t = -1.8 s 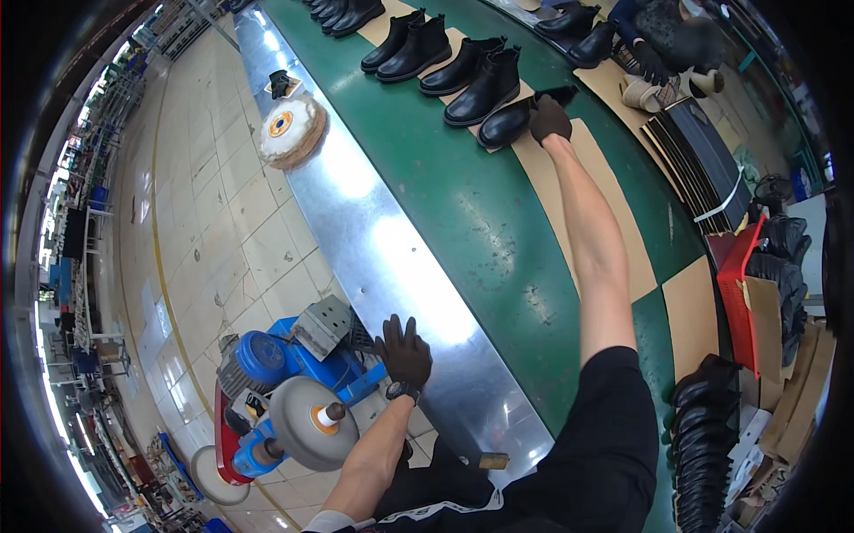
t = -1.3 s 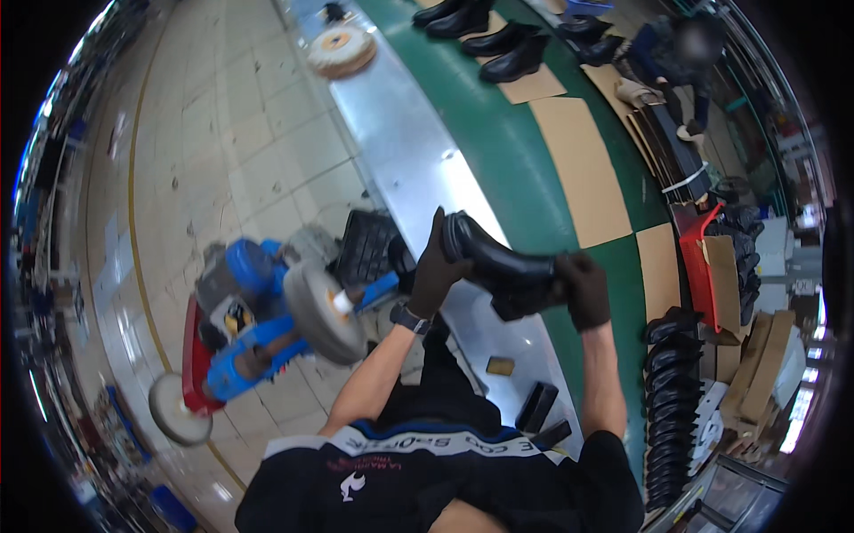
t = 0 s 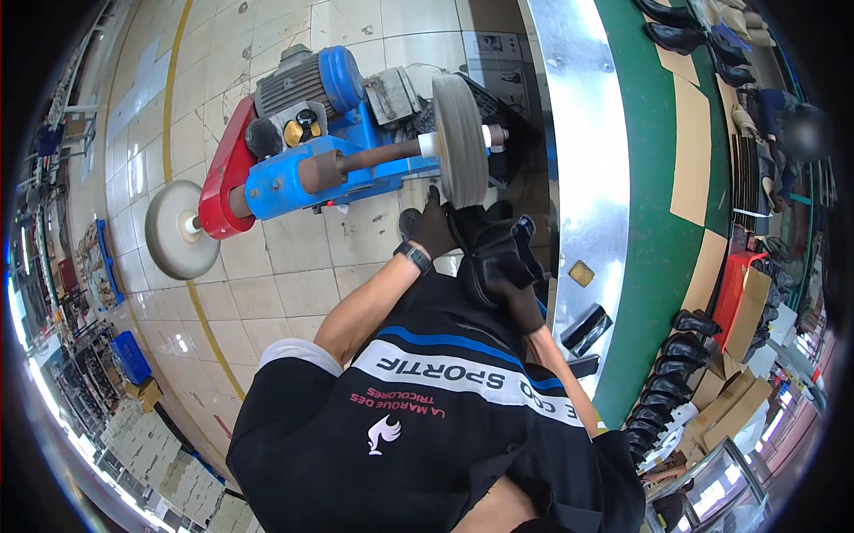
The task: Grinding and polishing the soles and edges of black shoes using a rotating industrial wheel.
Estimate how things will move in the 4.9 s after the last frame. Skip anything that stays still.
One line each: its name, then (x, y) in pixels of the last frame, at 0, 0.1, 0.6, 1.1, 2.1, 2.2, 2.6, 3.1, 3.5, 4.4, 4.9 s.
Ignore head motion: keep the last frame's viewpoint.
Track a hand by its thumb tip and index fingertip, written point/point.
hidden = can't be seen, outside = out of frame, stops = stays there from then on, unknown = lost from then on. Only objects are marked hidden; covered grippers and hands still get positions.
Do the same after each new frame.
black ankle boot: (491, 253) (485, 255) (459, 225) (513, 235) (476, 236) (470, 265) (490, 246) (473, 242) (472, 248) (490, 232) (498, 242)
left hand: (436, 185)/(477, 189) (431, 196)/(470, 206) (462, 182)/(485, 186) (465, 194)/(471, 191) (540, 229)/(537, 221) (526, 276)/(522, 267) (429, 205)/(437, 206) (436, 190)/(464, 196) (422, 209)/(437, 213) (462, 217)/(468, 187) (466, 204)/(477, 193)
right hand: (493, 283)/(497, 258) (497, 303)/(503, 258) (480, 242)/(463, 208) (528, 250)/(517, 241) (438, 247)/(444, 231) (448, 256)/(447, 244) (487, 242)/(470, 243) (477, 235)/(470, 229) (467, 296)/(488, 229) (516, 257)/(475, 230) (529, 273)/(486, 242)

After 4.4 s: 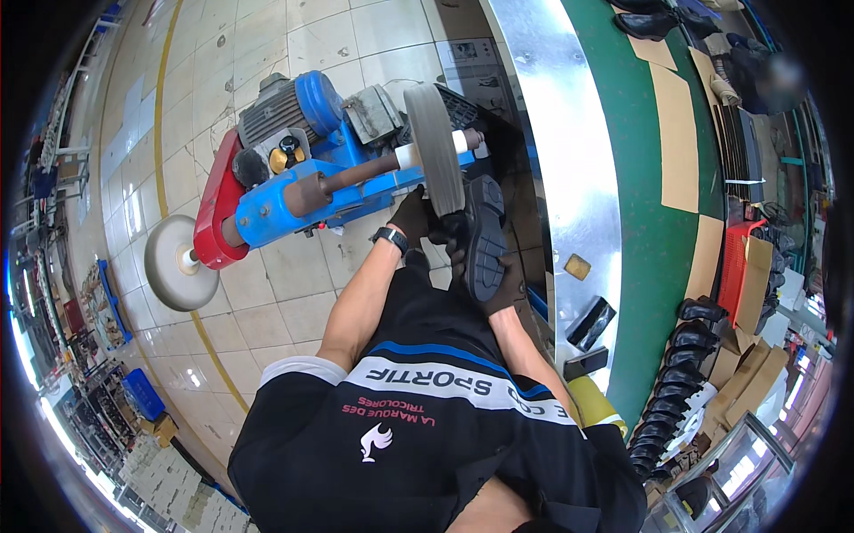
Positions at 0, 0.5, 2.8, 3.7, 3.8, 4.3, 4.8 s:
black ankle boot: (476, 237) (484, 245) (465, 242) (700, 301) (696, 299) stops
left hand: (451, 226)/(454, 195) (452, 212)/(463, 200) (420, 253)/(428, 237) (550, 238)/(551, 232) (527, 227)/(527, 223) (628, 211)/(640, 206) (638, 200)/(649, 188)
right hand: (507, 259)/(463, 237) (522, 274)/(476, 248) (473, 229)/(469, 225) (676, 295)/(672, 301) (663, 288)/(669, 297) (690, 223)/(695, 214) (662, 234)/(660, 221)

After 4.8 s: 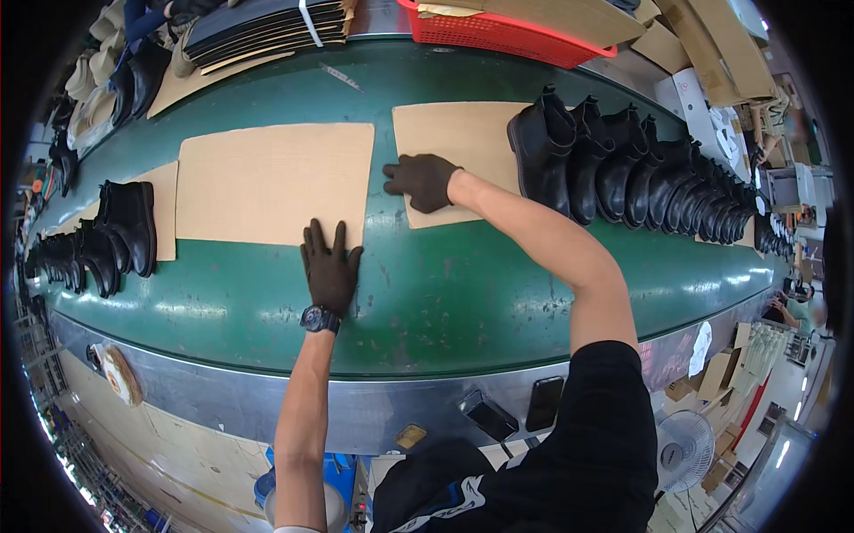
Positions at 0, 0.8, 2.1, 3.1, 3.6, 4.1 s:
black ankle boot: (136, 224) (136, 224) (136, 224) (136, 224) (150, 237) (129, 291)
tan cardboard sheet: (467, 160) (480, 204) stops
black smartphone: (488, 414) (487, 412) (366, 480) (506, 346) hidden hidden
left hand: (359, 250)/(342, 223) (386, 427)/(384, 415) (440, 474)/(437, 472) (406, 468)/(399, 464) (419, 504)/(424, 498) outside
right hand: (419, 196)/(398, 193) (492, 388)/(512, 369) (386, 476)/(360, 451) (498, 360)/(522, 339) (163, 211)/(163, 186) (127, 244)/(129, 230)

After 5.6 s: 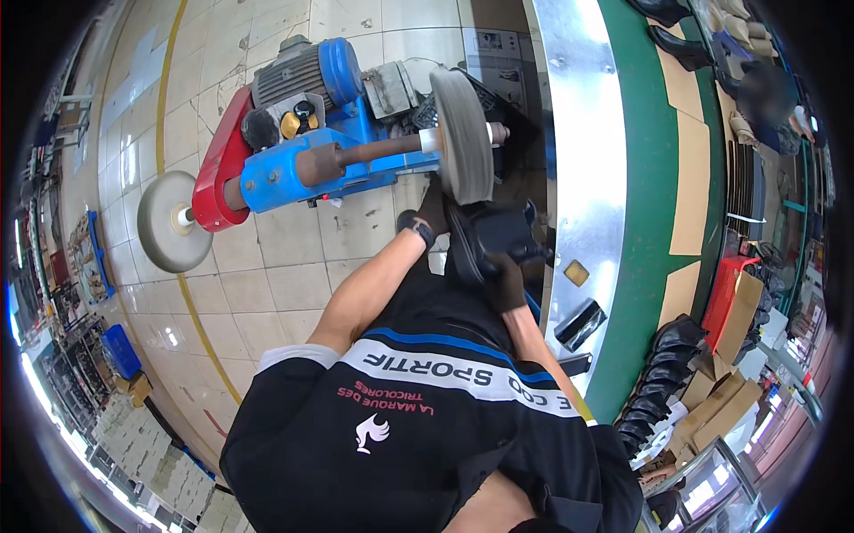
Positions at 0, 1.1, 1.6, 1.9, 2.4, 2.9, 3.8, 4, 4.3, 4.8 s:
black ankle boot: (488, 241) (476, 234) (465, 218) (477, 226) (476, 263) (473, 239) (491, 251) (485, 240) (485, 238) (476, 238)
left hand: (435, 170)/(474, 178) (445, 193)/(452, 184) (427, 156)/(419, 163) (501, 142)/(485, 145) (522, 276)/(525, 268) (437, 178)/(453, 183) (464, 194)/(469, 185) (451, 205)/(459, 183) (447, 182)/(460, 184) (435, 185)/(457, 197)
right hand: (487, 269)/(485, 254) (495, 265)/(489, 232) (502, 227)/(482, 222) (475, 232)/(455, 224) (456, 254)/(460, 233) (476, 229)/(453, 223) (484, 269)/(488, 238) (491, 243)/(476, 234) (514, 237)/(476, 233) (510, 235)/(467, 234)

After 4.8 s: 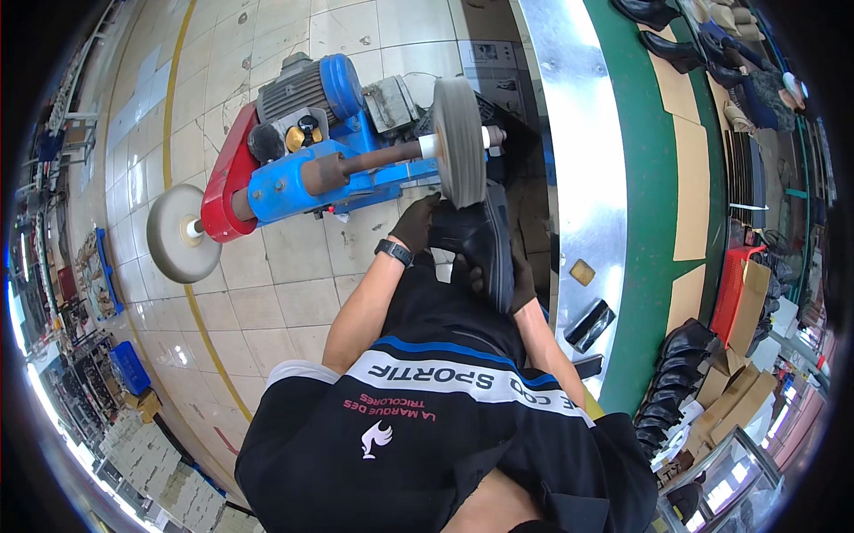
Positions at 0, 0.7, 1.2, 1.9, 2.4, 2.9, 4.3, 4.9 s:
black ankle boot: (482, 243) (447, 219) (541, 269) (698, 316) (690, 326) stops
black ankle boot: (673, 52) (673, 52) (673, 52) (673, 52) (673, 52) (669, 68) (494, 231) (499, 265)
left hand: (439, 195)/(462, 206) (411, 226)/(415, 217) (487, 248)/(498, 226) (548, 161)/(547, 151) (531, 182)/(540, 149) (548, 156)/(543, 121) (439, 170)/(471, 170) (437, 192)/(483, 202)
right hand: (515, 240)/(473, 242) (469, 209)/(456, 207) (563, 294)/(560, 278) (676, 340)/(672, 334) (676, 182)/(680, 184) (675, 68)/(675, 70) (491, 235)/(479, 232) (498, 326)/(510, 289)

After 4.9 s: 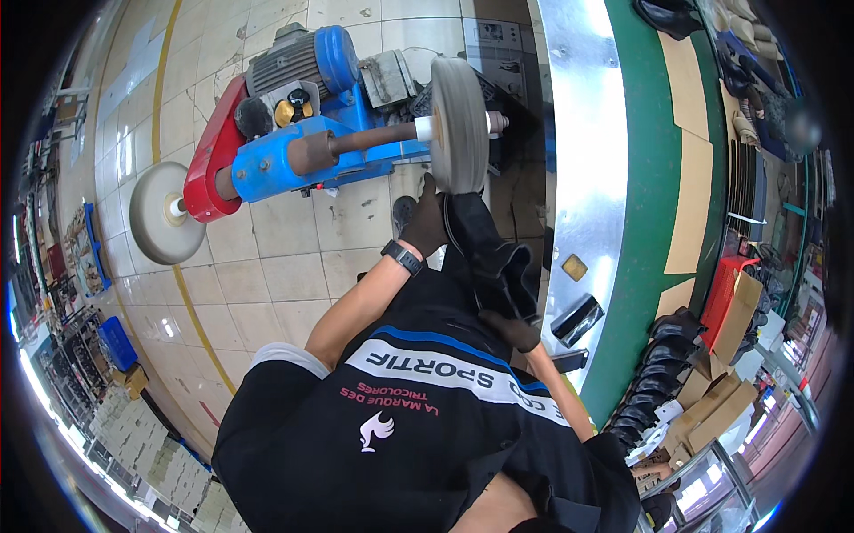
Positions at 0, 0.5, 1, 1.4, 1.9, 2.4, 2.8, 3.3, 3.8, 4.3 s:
black ankle boot: (488, 253) (450, 223) (502, 229) (453, 214) (465, 217) (475, 230) (462, 214) (468, 227) (462, 242) (474, 231)
left hand: (428, 173)/(476, 186) (446, 172)/(475, 176) (439, 181)/(467, 175) (403, 165)/(400, 158) (530, 158)/(512, 156) (474, 310)/(486, 306) (445, 168)/(458, 172) (418, 181)/(434, 189) (446, 196)/(459, 184) (454, 193)/(458, 169)
right hand: (485, 314)/(499, 276) (482, 240)/(461, 204) (507, 276)/(506, 244) (502, 213)/(483, 211) (437, 249)/(446, 223) (475, 249)/(462, 244) (466, 196)/(447, 201) (452, 266)/(488, 224) (485, 278)/(481, 226) (492, 260)/(458, 234)

